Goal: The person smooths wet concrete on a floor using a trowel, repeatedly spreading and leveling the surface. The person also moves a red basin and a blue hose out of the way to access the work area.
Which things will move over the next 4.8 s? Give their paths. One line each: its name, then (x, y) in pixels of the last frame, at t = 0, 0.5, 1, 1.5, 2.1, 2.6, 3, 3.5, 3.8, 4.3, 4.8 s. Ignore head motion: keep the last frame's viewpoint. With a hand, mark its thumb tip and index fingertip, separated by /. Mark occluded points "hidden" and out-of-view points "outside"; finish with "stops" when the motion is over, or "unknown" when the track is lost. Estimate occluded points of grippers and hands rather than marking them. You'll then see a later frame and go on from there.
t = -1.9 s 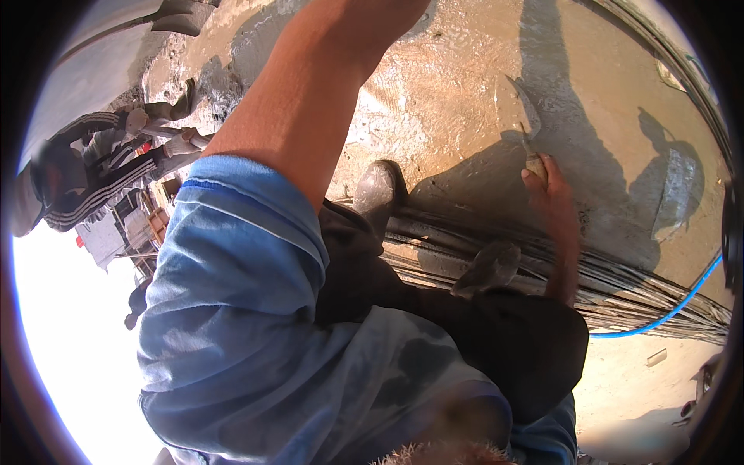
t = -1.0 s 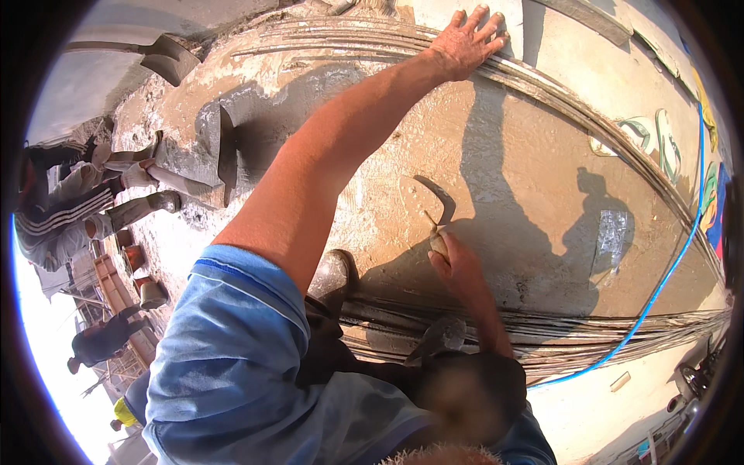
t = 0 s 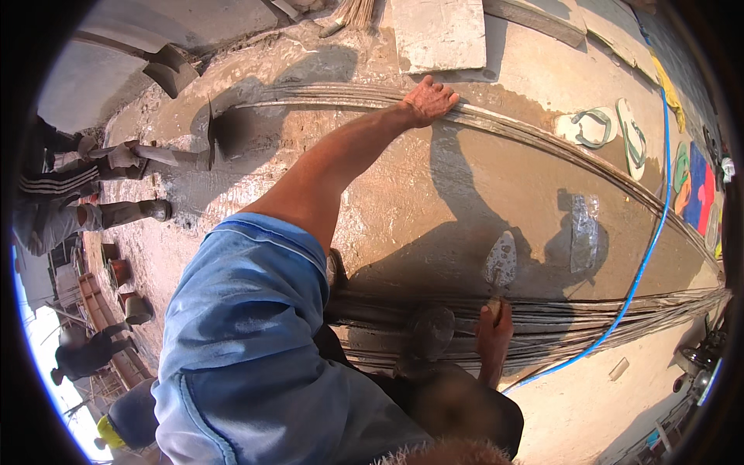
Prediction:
pointed trowel with wooden handle: (500, 270) (496, 264) (484, 211) (433, 214) (431, 272) (418, 241) (294, 235) (295, 225) (217, 233) (229, 213) (198, 248)
bundle of long straight steel rods: (523, 131) (514, 158) (494, 168) (458, 158) stops
left hand: (434, 106)/(445, 99) (432, 144)/(446, 131) (421, 155)/(435, 128) (372, 41)/(361, 17) (159, 250)/(172, 244) (260, 337)/(253, 312) (189, 311)/(194, 291) (154, 297)/(161, 288) (165, 305)/(176, 304) (175, 286)/(190, 289) (146, 308)/(160, 308)
right hand: (484, 312)/(491, 301) (483, 304)/(491, 292) (483, 260)/(491, 247) (448, 251)/(456, 234) (453, 328)/(467, 302) (411, 276)/(422, 277) (282, 267)/(293, 265) (278, 254)/(293, 254) (227, 253)/(235, 242) (229, 219)/(236, 201) (192, 247)/(201, 235)

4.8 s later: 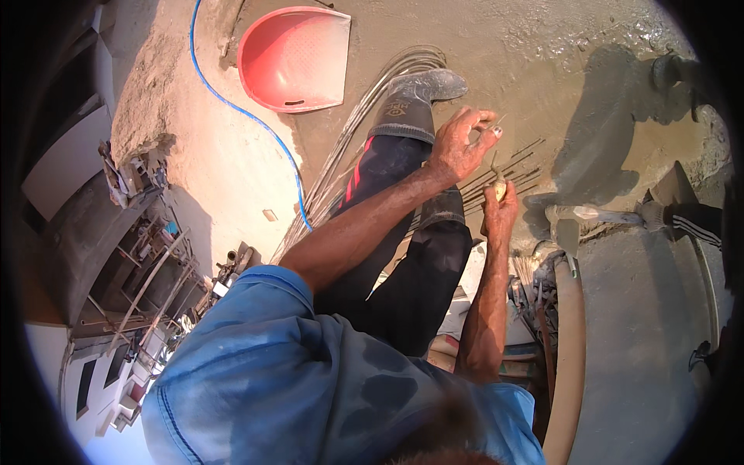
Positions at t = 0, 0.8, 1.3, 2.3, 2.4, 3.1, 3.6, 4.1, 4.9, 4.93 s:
pointed trowel with wooden handle: (496, 166) (465, 202) (471, 201) (492, 200) (501, 183) (575, 93) (572, 118) hidden hidden hidden
bundle of U-bent steel rods: (337, 157) (353, 153) (366, 146) (366, 163) stops
left hand: (495, 133)/(490, 118) (435, 138)/(419, 119) (427, 124)/(416, 112) (478, 218)/(469, 200) (480, 237)/(471, 220) (489, 236)/(486, 222) (491, 229)/(487, 214) (405, 221)/(396, 211) (354, 296)/(349, 287) (357, 299)/(352, 290)
right hand: (489, 186)/(494, 184) (451, 220)/(458, 216) (457, 231)/(462, 229) (493, 226)/(501, 221) (504, 208)/(514, 202) (566, 106)/(574, 108) (569, 131)/(571, 137) (542, 271)/(550, 268) (576, 313)/(581, 307) (577, 313)/(583, 307)

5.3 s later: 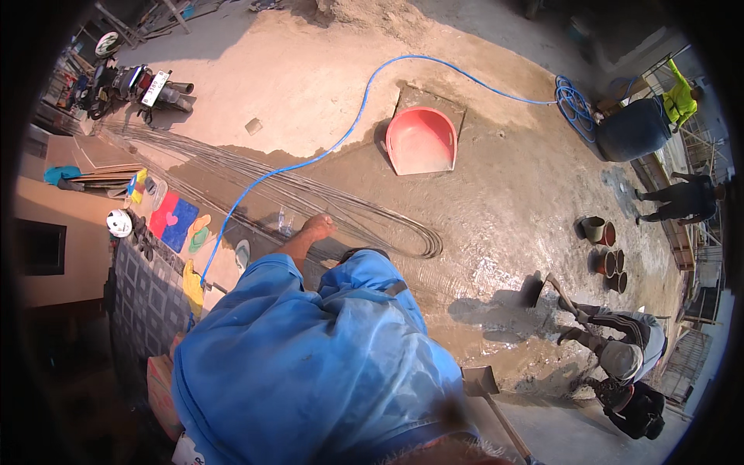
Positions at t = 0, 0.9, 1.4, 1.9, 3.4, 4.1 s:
pointed trowel with wooden handle: hidden hidden (366, 356) (560, 400) (464, 275) (446, 283)
left hand: (336, 229)/(330, 226) (385, 174)/(383, 172) (408, 169)/(406, 167) (383, 163)/(381, 163) (414, 119)/(410, 116) (412, 126)/(409, 122)
right hand: (451, 347)/(450, 352) (336, 346)/(334, 349) (374, 351)/(370, 353) (541, 385)/(539, 380) (444, 287)/(445, 291) (429, 285)/(427, 292)

